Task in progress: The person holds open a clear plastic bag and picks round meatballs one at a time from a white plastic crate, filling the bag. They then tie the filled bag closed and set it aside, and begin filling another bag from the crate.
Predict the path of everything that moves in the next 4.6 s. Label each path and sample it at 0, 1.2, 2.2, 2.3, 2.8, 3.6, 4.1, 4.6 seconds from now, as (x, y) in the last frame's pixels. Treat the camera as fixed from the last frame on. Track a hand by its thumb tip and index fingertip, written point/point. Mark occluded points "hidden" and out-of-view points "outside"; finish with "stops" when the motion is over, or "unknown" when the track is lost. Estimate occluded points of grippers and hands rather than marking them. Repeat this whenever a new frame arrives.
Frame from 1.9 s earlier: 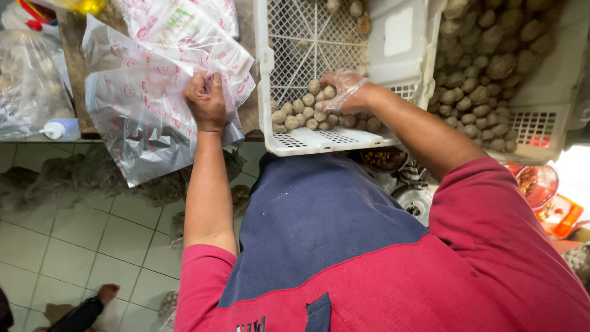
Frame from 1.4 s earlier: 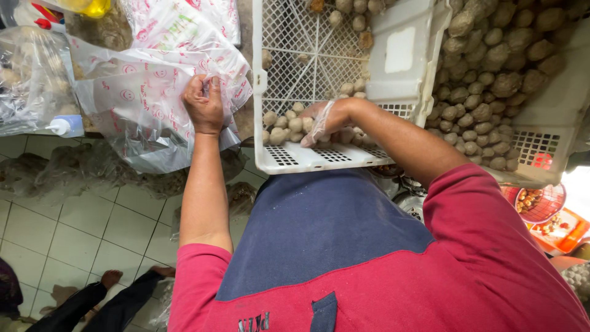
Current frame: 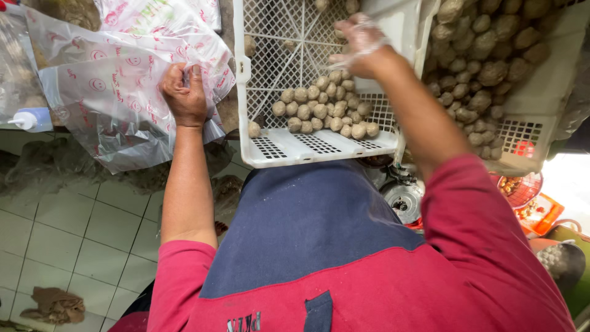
clear plastic bag with red print: (120, 92) (124, 95) (118, 87) (121, 89) (121, 89) (131, 106) (367, 111) (433, 187)
plain translucent plastic bag: (136, 149) (136, 149) (136, 149) (136, 149) (136, 149) (127, 156) (121, 160) outside
handful of small meatballs: (300, 109) (263, 123) (273, 123) (278, 122) (325, 84) hidden hidden hidden
left hand: (195, 65)/(191, 71) (199, 60)/(195, 67) (195, 65)/(189, 70) (194, 65)/(187, 68) (198, 62)/(194, 64) (203, 99)/(210, 92) (165, 101)/(135, 82) outside
right hand: (329, 46)/(336, 24) (270, 134)/(261, 119) (255, 119)/(243, 116) (253, 118)/(240, 118) (320, 78)/(296, 77) (245, 113)/(238, 80) (423, 104)/(433, 84) (490, 181)/(506, 169)

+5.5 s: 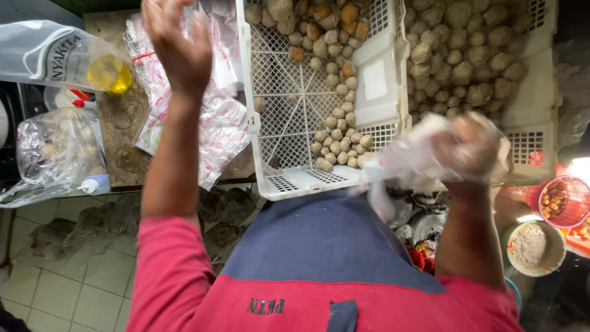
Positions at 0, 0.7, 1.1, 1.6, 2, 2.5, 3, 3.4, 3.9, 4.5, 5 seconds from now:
clear plastic bag with red print: (419, 157) (326, 129) (313, 131) (299, 139) (309, 134) (307, 124) (288, 144) (312, 144) (318, 142) (307, 110) (306, 135)
large round meatball: hidden hidden hidden hidden hidden hidden hidden hidden hidden (337, 63) (298, 142)
left hand: (220, 30)/(208, 2) (311, 163)/(309, 158) (328, 145)/(329, 142) (328, 138)/(308, 117) (330, 128)/(312, 137) (311, 131)/(300, 119) (317, 150)/(321, 144) (296, 175)/(269, 162) (299, 141)/(296, 125) (297, 129)/(290, 117) (287, 152)/(280, 136)
right hand: (441, 128)/(446, 114) (347, 125)/(344, 118) (330, 149)/(329, 146) (336, 150)/(328, 145) (331, 159)/(334, 119) (343, 132)/(338, 130) (316, 157)/(333, 153) (359, 108)/(367, 112) (346, 107)/(329, 100) (335, 71)/(315, 72) (321, 88)/(320, 89)

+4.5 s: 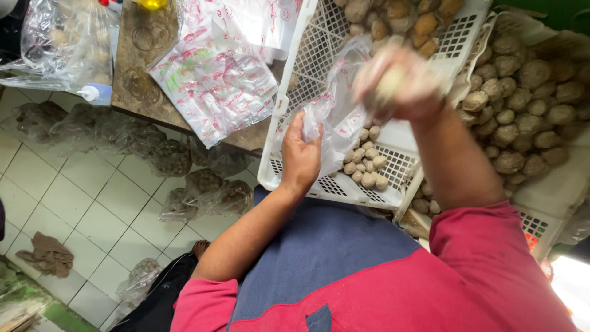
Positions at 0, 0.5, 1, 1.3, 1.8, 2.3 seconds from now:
clear plastic bag with red print: (336, 111) (325, 135) (330, 129) (338, 112) (350, 92) (363, 86)
large round meatball: (391, 83) (315, 139) hidden hidden hidden hidden
large round meatball: hidden hidden (354, 16) (358, 127) hidden hidden
left hand: (319, 125)/(317, 110) (300, 144)/(300, 125) (320, 154)/(306, 129) (337, 129)/(325, 106) (365, 126)/(341, 90) (290, 177)/(274, 152)
right hand: (385, 91)/(364, 82) (360, 91)/(358, 90) (338, 11)/outside (360, 128)/(344, 114) (345, 107)/(334, 97) (335, 97)/(322, 86)

